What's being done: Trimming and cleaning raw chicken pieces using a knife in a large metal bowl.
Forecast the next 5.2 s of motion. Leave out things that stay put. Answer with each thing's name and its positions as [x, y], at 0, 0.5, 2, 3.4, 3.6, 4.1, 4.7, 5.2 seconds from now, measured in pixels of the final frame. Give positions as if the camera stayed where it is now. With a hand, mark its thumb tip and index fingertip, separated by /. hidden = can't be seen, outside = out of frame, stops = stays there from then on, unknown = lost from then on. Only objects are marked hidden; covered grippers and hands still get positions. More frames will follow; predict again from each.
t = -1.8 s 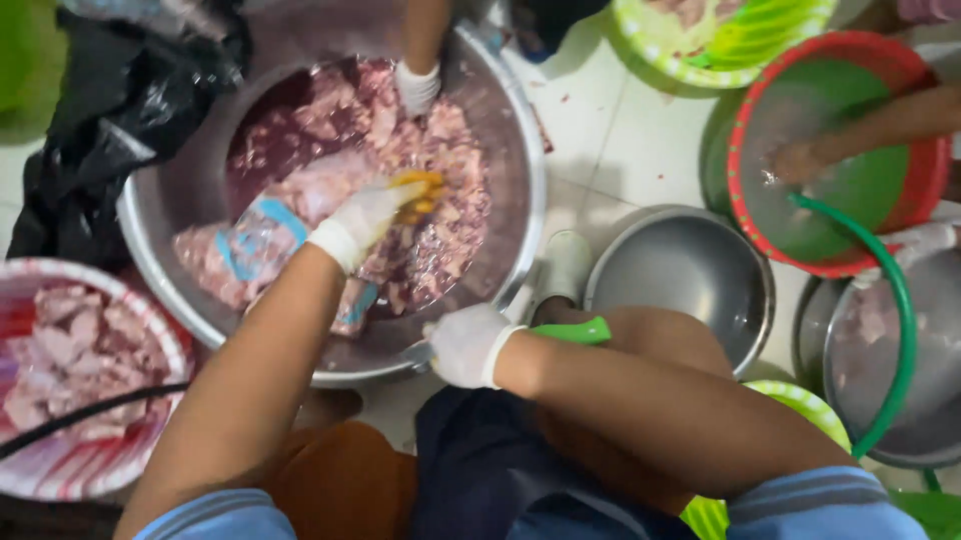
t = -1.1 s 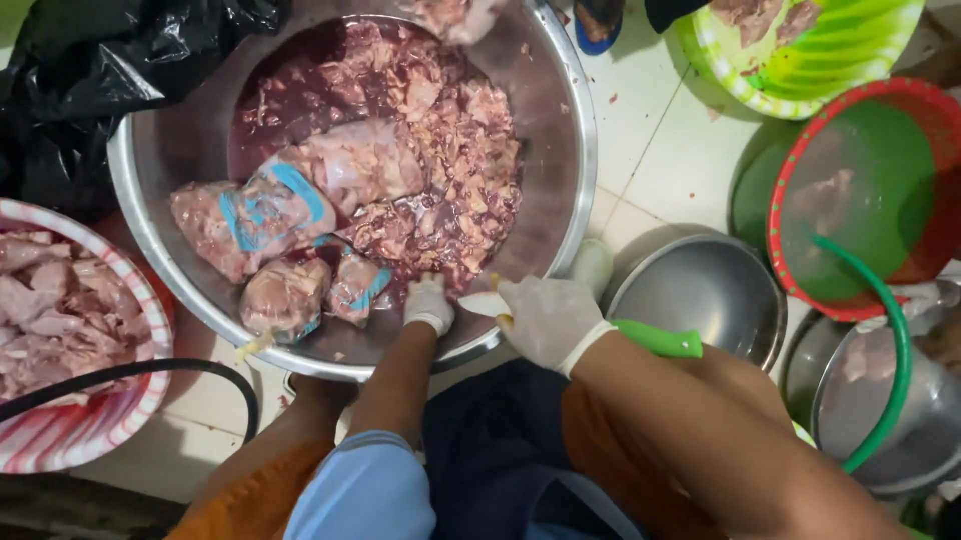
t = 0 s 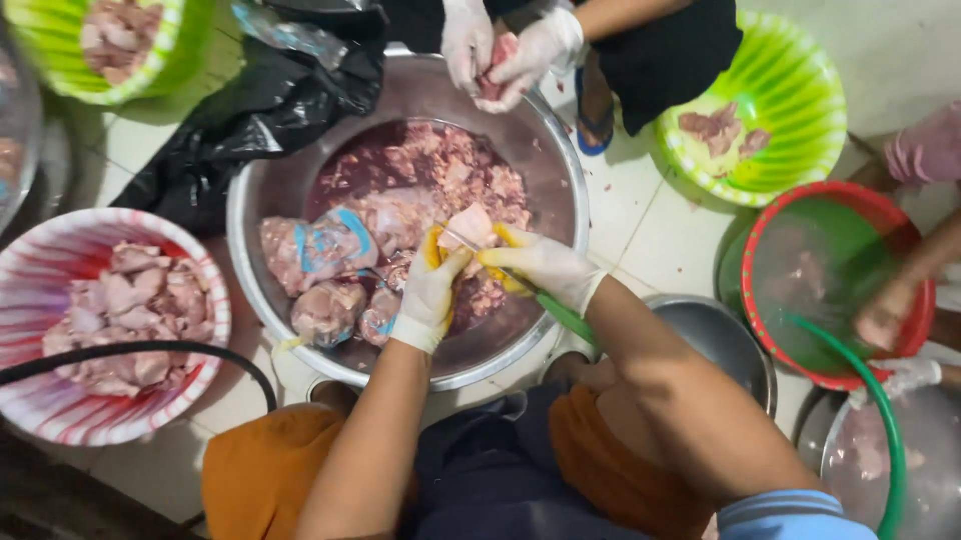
green-handled knife: [526, 287] [516, 317] [487, 311] [492, 339] [492, 343] [480, 347] [499, 324] [505, 328]
raw chicken piece: [467, 231] [448, 260] [399, 266] [413, 278] [412, 282] [420, 278] [419, 276] [389, 283]
left hand: [472, 249]/[453, 216] [426, 303]/[407, 251] [381, 278]/[370, 251] [395, 291]/[396, 269] [407, 291]/[410, 265] [409, 296]/[409, 273] [404, 296]/[414, 267] [397, 289]/[382, 265]
right hand: [479, 258]/[477, 243] [474, 296]/[468, 280] [463, 269]/[449, 241] [444, 286]/[437, 260] [442, 296]/[436, 260] [436, 313]/[430, 263] [455, 272]/[445, 247] [471, 273]/[450, 251]

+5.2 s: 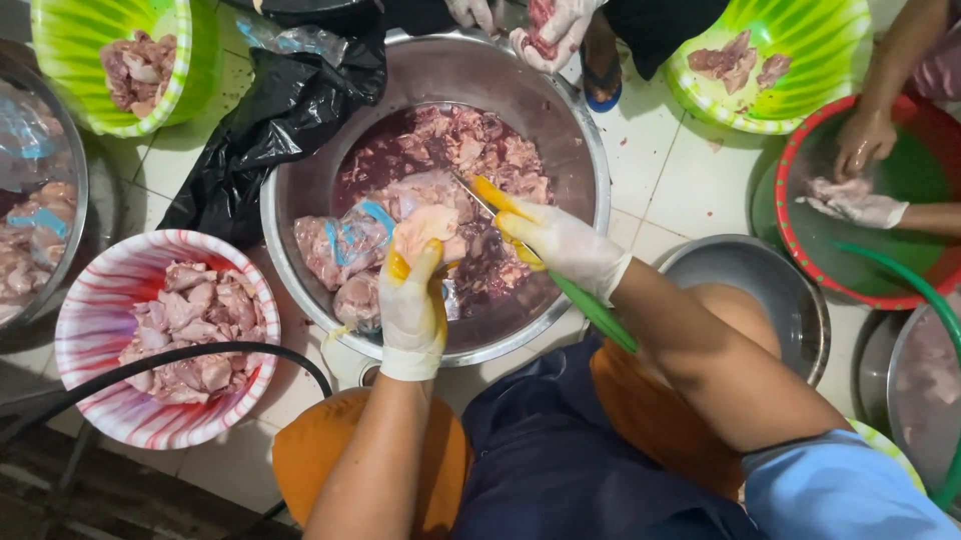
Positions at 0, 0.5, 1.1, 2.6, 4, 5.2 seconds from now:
green-handled knife: [544, 266] [518, 278] [515, 283] [542, 275] [530, 292] [497, 309]
raw chicken piece: [428, 235] [426, 240] [426, 239] [430, 241] [433, 248] [411, 275]
left hand: [436, 240]/[419, 220] [434, 244]/[418, 217] [428, 246]/[415, 221] [436, 243]/[421, 216] [424, 246]/[426, 219] [404, 270]/[406, 255]
right hand: [504, 216]/[480, 200] [471, 255]/[451, 205] [472, 263]/[449, 201] [489, 242]/[463, 193] [486, 261]/[470, 232] [470, 261]/[456, 257]

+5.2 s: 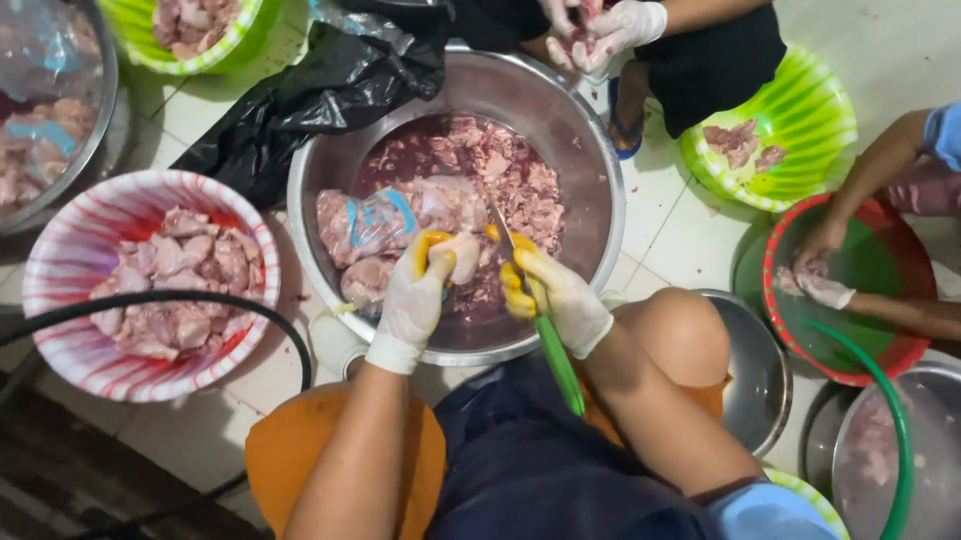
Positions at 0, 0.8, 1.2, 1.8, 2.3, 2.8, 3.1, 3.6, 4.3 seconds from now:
green-handled knife: [535, 303] [586, 313] [561, 316] [530, 300] [510, 311] [522, 329] [546, 328] [533, 358] [522, 361]
raw chicken piece: [455, 256] [547, 250] [520, 248] [474, 250] [463, 250] [459, 298] [430, 310] [426, 312] [437, 301]
left hand: [451, 250]/[453, 237] [528, 244]/[535, 226] [512, 264]/[505, 248] [481, 256]/[468, 234] [475, 262]/[457, 234] [472, 305]/[445, 283] [444, 319]/[426, 303] [439, 313]/[422, 310] [463, 290]/[439, 285]
right hand: [519, 253]/[505, 247] [569, 262]/[560, 260] [531, 272]/[525, 239] [513, 246]/[504, 259] [486, 268]/[482, 251] [502, 268]/[500, 266] [529, 269]/[528, 267] [501, 299]/[491, 295] [489, 316]/[478, 297]

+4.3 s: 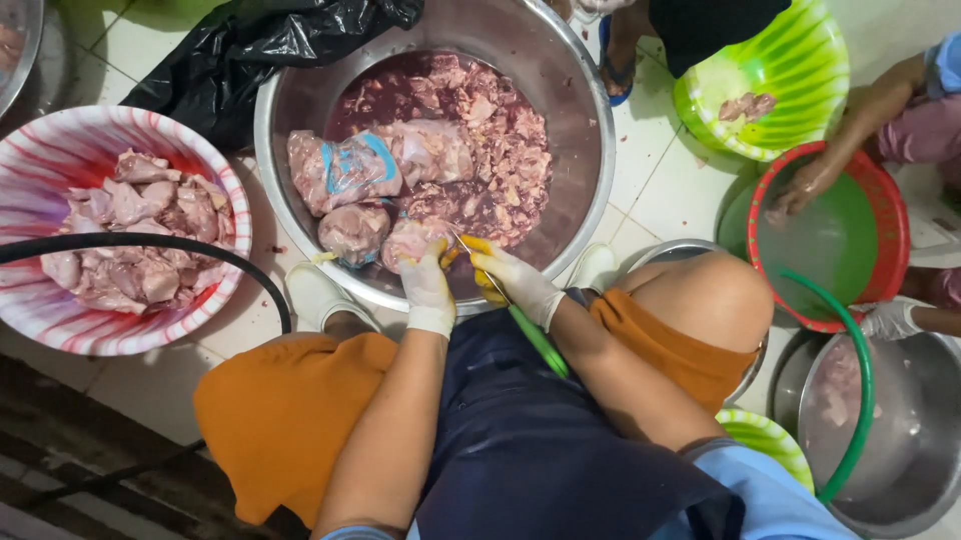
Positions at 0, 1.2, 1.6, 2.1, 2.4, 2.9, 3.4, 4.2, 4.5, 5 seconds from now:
green-handled knife: [508, 303] [511, 278] [526, 285] [540, 289] [519, 298] [507, 305] [535, 287] [513, 293] [495, 279] [511, 300]
raw chicken piece: [419, 243] [440, 242] [456, 249] [438, 248] [435, 250] [443, 248] [452, 248] [440, 252] [450, 268] [453, 261]
left hand: [447, 231]/[421, 226] [457, 246]/[448, 254] [468, 248]/[459, 254] [447, 242]/[443, 243] [453, 248]/[444, 245] [454, 242]/[446, 252] [469, 252]/[463, 260] [449, 243]/[453, 252] [456, 258]/[468, 259] [465, 257]/[449, 244]
right hand: [474, 257]/[462, 238] [463, 258]/[467, 232] [481, 235]/[489, 214] [503, 233]/[520, 214] [485, 246]/[482, 228] [467, 262]/[466, 228] [501, 233]/[493, 211] [487, 281]/[464, 237] [480, 270]/[466, 254] [480, 257]/[471, 256]

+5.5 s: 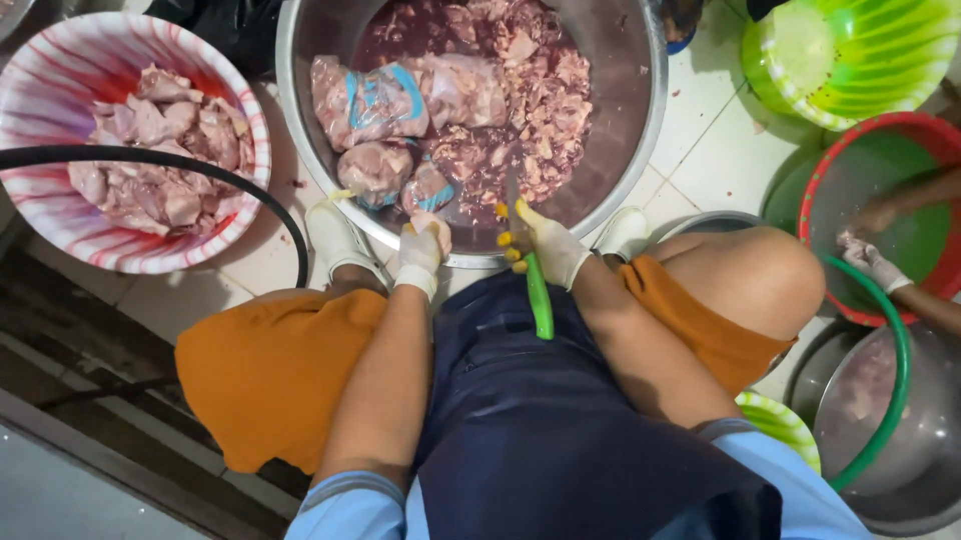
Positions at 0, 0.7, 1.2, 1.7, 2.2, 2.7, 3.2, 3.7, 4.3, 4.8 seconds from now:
green-handled knife: [527, 245] [513, 264] [517, 255] [558, 225] [537, 235] [529, 218] [520, 229] [516, 248] [539, 226] [541, 219]
raw chicken piece: [429, 229] [460, 223] [469, 217] [501, 224] [470, 186] [463, 180] stops
left hand: [437, 224]/[424, 221] [472, 212]/[461, 203] [489, 213]/[479, 202] [516, 213]/[509, 202] [471, 182]/[460, 171] [453, 183]/[446, 172] [451, 177]/[439, 163] [462, 183]/[429, 162] [462, 176]/[432, 150] [467, 185]/[442, 153]
right hand: [514, 203]/[496, 222] [484, 229]/[476, 209] [492, 218]/[493, 203] [538, 187]/[542, 184] [519, 194]/[516, 178] [515, 184]/[510, 177] [503, 194]/[501, 174] [489, 213]/[490, 171] [518, 180]/[518, 161] [522, 175]/[521, 153]

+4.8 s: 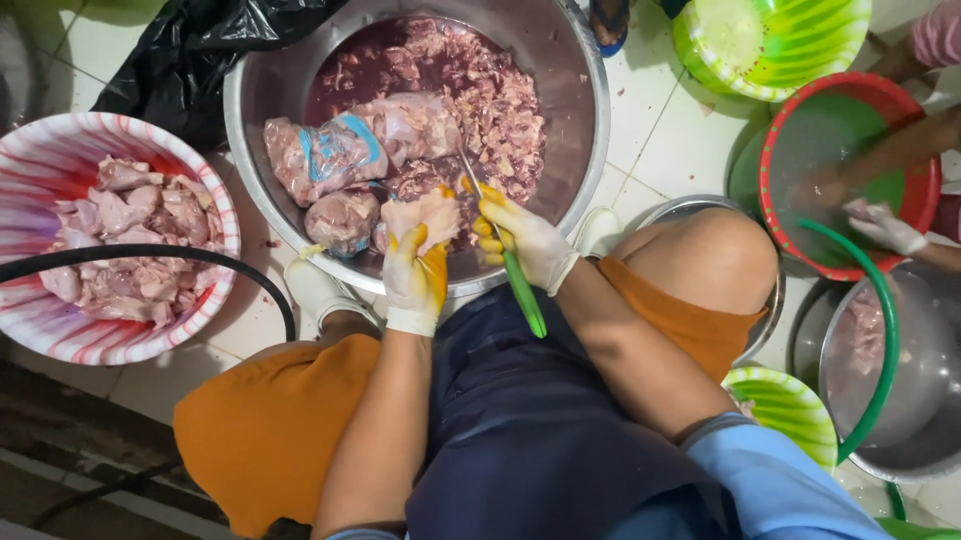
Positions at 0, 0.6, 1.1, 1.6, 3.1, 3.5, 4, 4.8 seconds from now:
green-handled knife: [503, 246] [481, 271] [485, 281] [480, 278] [484, 263] [507, 257] [509, 221] [603, 165]
raw chicken piece: [420, 219] [424, 218] [419, 216] [412, 211] [402, 208] [403, 208] [454, 223] [566, 203]
left hand: [426, 224]/[397, 197] [430, 225]/[402, 198] [412, 218]/[414, 212] [410, 214]/[424, 209] [394, 215]/[419, 205] [403, 209]/[410, 197] [470, 228]/[471, 225] [543, 214]/[544, 195]
right hand: [476, 207]/[472, 185] [448, 225]/[445, 199] [445, 240]/[446, 201] [442, 238]/[444, 198] [454, 223]/[448, 199] [482, 204]/[478, 186] [459, 227]/[467, 197] [582, 181]/[595, 173]

